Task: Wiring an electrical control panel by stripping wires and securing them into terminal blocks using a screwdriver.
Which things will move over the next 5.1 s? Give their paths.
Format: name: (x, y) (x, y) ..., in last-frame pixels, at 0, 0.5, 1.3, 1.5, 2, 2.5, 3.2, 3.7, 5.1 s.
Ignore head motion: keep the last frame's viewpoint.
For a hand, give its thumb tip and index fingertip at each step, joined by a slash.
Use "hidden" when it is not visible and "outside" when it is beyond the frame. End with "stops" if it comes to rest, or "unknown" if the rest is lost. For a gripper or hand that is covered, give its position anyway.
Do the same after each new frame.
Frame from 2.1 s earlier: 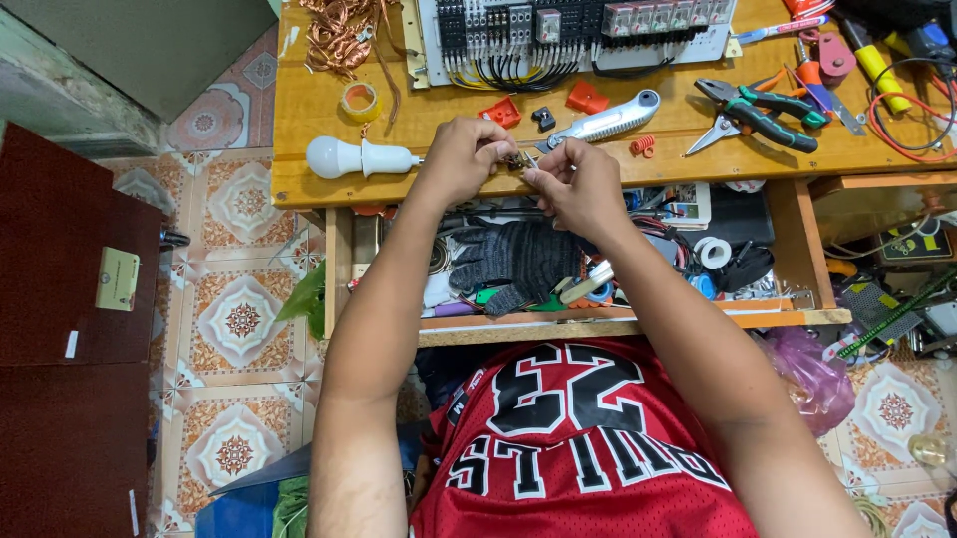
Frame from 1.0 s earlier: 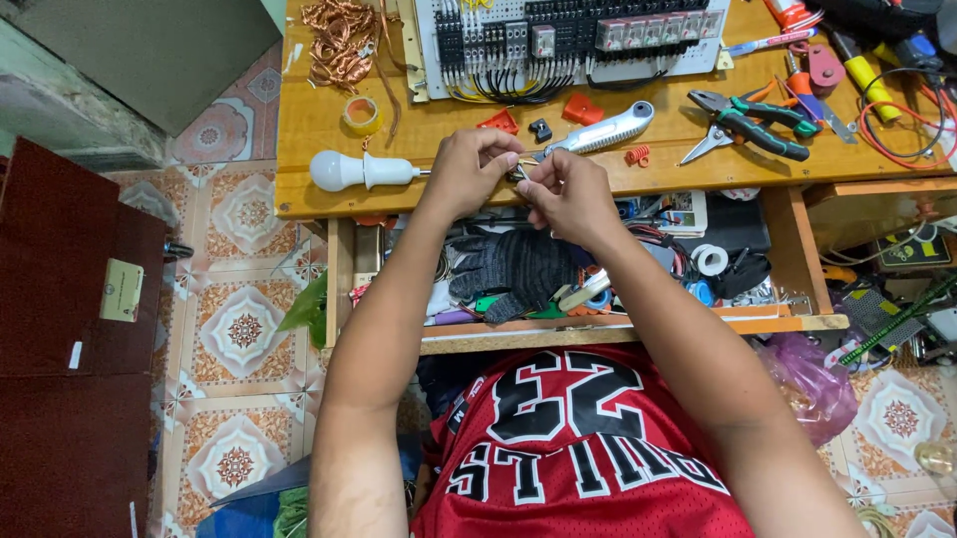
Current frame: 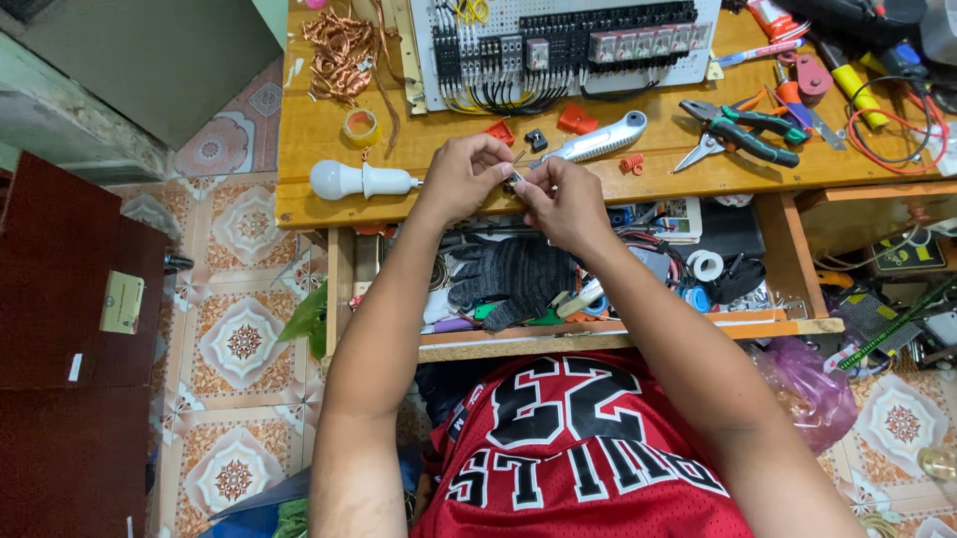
plug core with metal prongs: (514, 181) (515, 179) (513, 179) (513, 178) (513, 178) (513, 177) (510, 179) (505, 179) (496, 164)
right hand: (525, 190)/(528, 189) (528, 195)/(537, 187) (524, 194)/(536, 187) (532, 179)/(532, 191) (529, 181)/(533, 192) (524, 189)/(533, 179) (523, 187)/(529, 194) (571, 161)/(575, 156) (506, 164)/(511, 159)

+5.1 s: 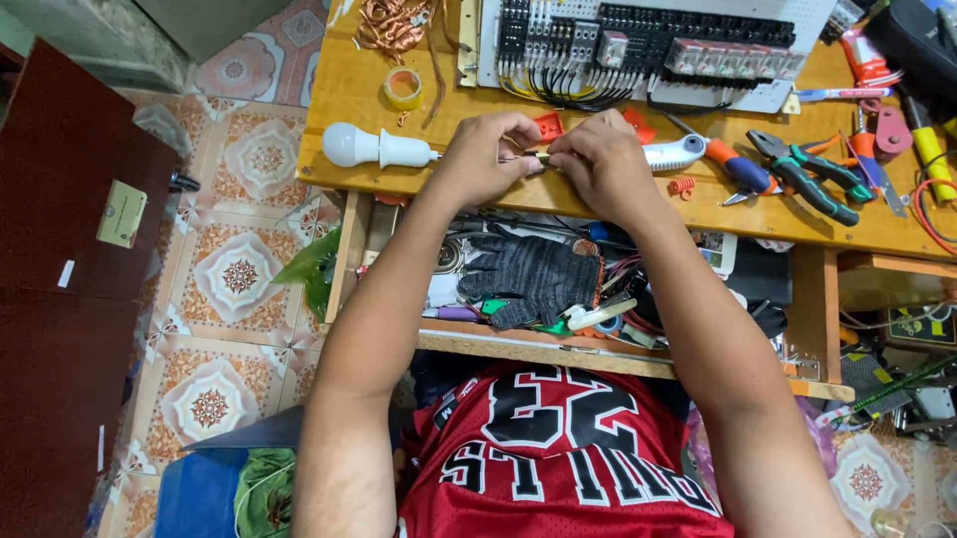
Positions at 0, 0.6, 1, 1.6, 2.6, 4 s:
plug core with metal prongs: (538, 155) (545, 161) (568, 160) (582, 157) (579, 154) (564, 148)
left hand: (532, 170)/(538, 144) (537, 178)/(551, 142) (557, 181)/(570, 148) (578, 171)/(584, 146) (571, 166)/(580, 140) (553, 165)/(560, 138)
right hand: (549, 158)/(556, 154) (557, 156)/(557, 149) (580, 158)/(584, 150) (596, 156)/(594, 138) (597, 135)/(581, 136) (592, 150)/(597, 129)

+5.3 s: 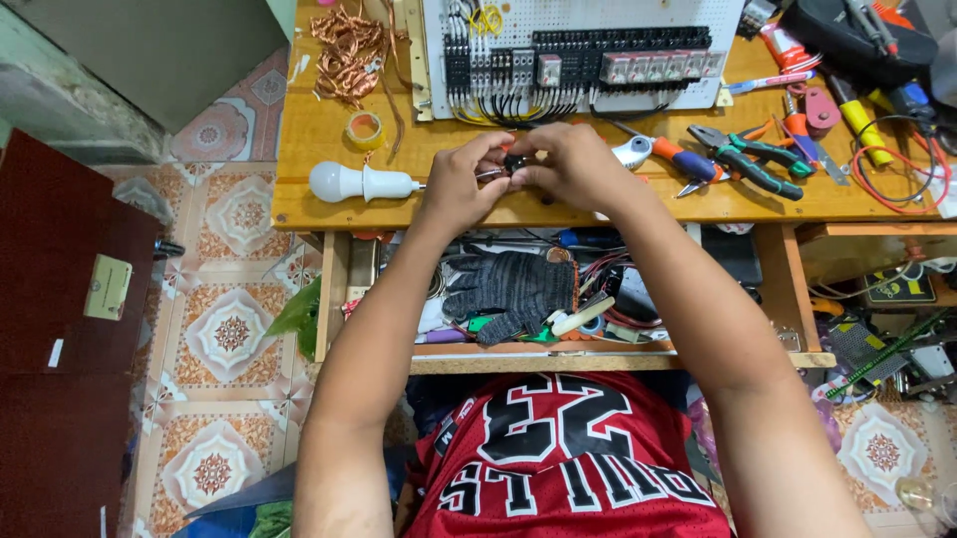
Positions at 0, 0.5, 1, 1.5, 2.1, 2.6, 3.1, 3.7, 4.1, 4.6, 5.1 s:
white light bulb in wired socket: (360, 184) (360, 184) (360, 184) (358, 195) (348, 176) stops
plug core with metal prongs: (510, 169) (514, 168) (514, 165) (511, 148) (503, 139) (505, 147) (506, 185) stops
small black plastic plug cap: (514, 161) (516, 162) (514, 161) (508, 147) (500, 138) (501, 146) (503, 184) stops
orange and blue screwdriver: (685, 158) (685, 158) (685, 158) (685, 158) (685, 158) (685, 158) (685, 158) (667, 147) (691, 137) (551, 113) (491, 104)
left hand: (506, 182)/(512, 137) (514, 184)/(514, 139) (523, 179)/(520, 133) (478, 166)/(480, 144) (470, 148)/(474, 141) (468, 160)/(475, 144) (470, 171)/(478, 147) (485, 170)/(484, 144) stops
right hand: (516, 183)/(517, 158) (527, 163)/(518, 151) (523, 162)/(516, 147) (514, 150)/(510, 137) (509, 160)/(501, 123) (512, 168)/(506, 135) (512, 202)/(511, 173) (659, 160)/(661, 137) (691, 151)/(696, 128) (549, 119)/(556, 92) (497, 115)/(488, 80)

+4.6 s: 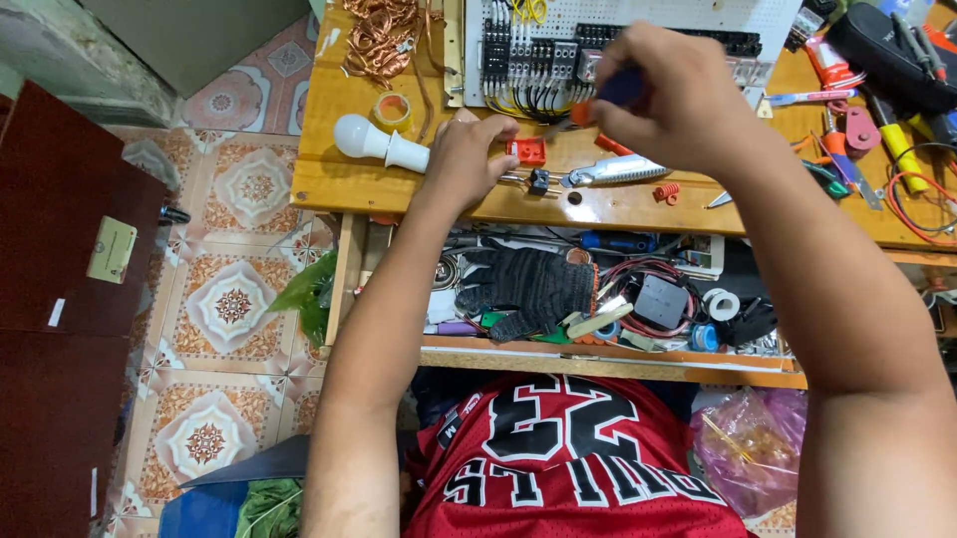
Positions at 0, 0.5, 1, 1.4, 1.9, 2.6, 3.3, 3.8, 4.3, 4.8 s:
orange and blue screwdriver: (601, 102) (534, 87) (523, 87) (503, 90) (500, 79) (510, 97) (509, 114) (512, 119) (519, 94) (536, 92)
right hand: (597, 108)/(610, 79) (540, 99)/(537, 61) (533, 97)/(526, 59) (507, 61)/(491, 50) (503, 65)/(477, 30) (510, 63)/(477, 44) (486, 90)/(505, 82) (489, 79)/(496, 78) (505, 62)/(504, 54) (528, 73)/(535, 66)

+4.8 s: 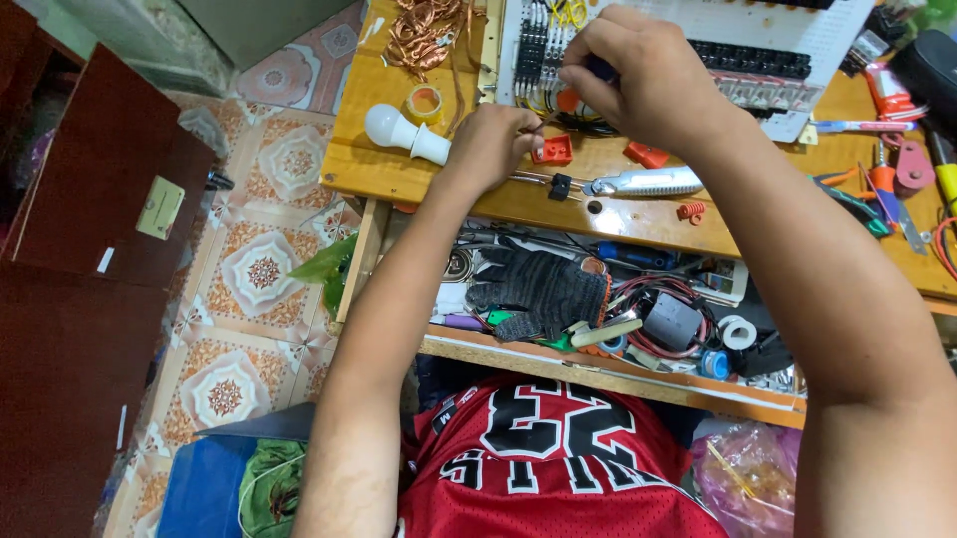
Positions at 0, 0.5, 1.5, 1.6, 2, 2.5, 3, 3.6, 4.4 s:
orange and blue screwdriver: (576, 90) (578, 104) hidden hidden hidden (555, 101) (559, 97) (565, 103) (567, 86)
left hand: (537, 143)/(536, 140) (504, 140)/(503, 149) (554, 153)/(539, 151) (557, 150)/(553, 139) (549, 156)/(548, 151) (541, 141)/(545, 144) (544, 140)/(553, 139) (545, 139)/(544, 147) (532, 130)/(527, 130)
right hand: (572, 73)/(579, 66) (571, 86)/(581, 81) (524, 109)/(537, 99) (536, 105)/(530, 85) (563, 125)/(537, 95) (571, 119)/(545, 88) (560, 109)/(546, 76) (585, 102)/(554, 87) (569, 73)/(564, 64)

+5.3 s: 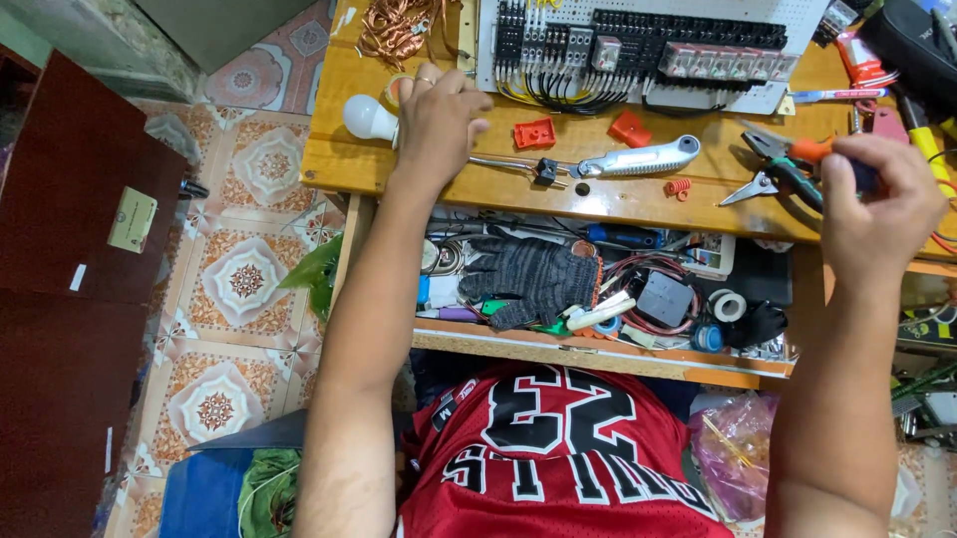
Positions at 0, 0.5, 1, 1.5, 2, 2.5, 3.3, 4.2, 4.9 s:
white light bulb in wired socket: (372, 120) (388, 129) (385, 132) (379, 134) (376, 141) (366, 149) (365, 144) stops
plug core with metal prongs: (549, 173) (550, 166) (549, 157) (546, 144) (541, 128) (529, 135) (531, 144) (529, 148) (532, 159)
small black plastic plug cap: (546, 172) (547, 164) (549, 155) (548, 141) (547, 126) (534, 132) (580, 137) hidden hidden
orange and blue screwdriver: (825, 157) (759, 167) (742, 180) stops
left hand: (485, 118)/(488, 105) (510, 164)/(505, 161) (511, 151)/(504, 147) (510, 138)/(502, 135) (506, 127)/(499, 124) (493, 141)/(493, 134) (490, 151)/(490, 146) (522, 159)/(526, 131) (525, 172)/(529, 145)
right hand: (837, 161)/(841, 149) (747, 186)/(753, 169) (596, 188)/(601, 152) (548, 158)/(559, 129) (550, 144)/(553, 116) (537, 153)/(539, 123) (585, 154)/(583, 121) (544, 149)/(550, 144) (554, 153)/(548, 150)

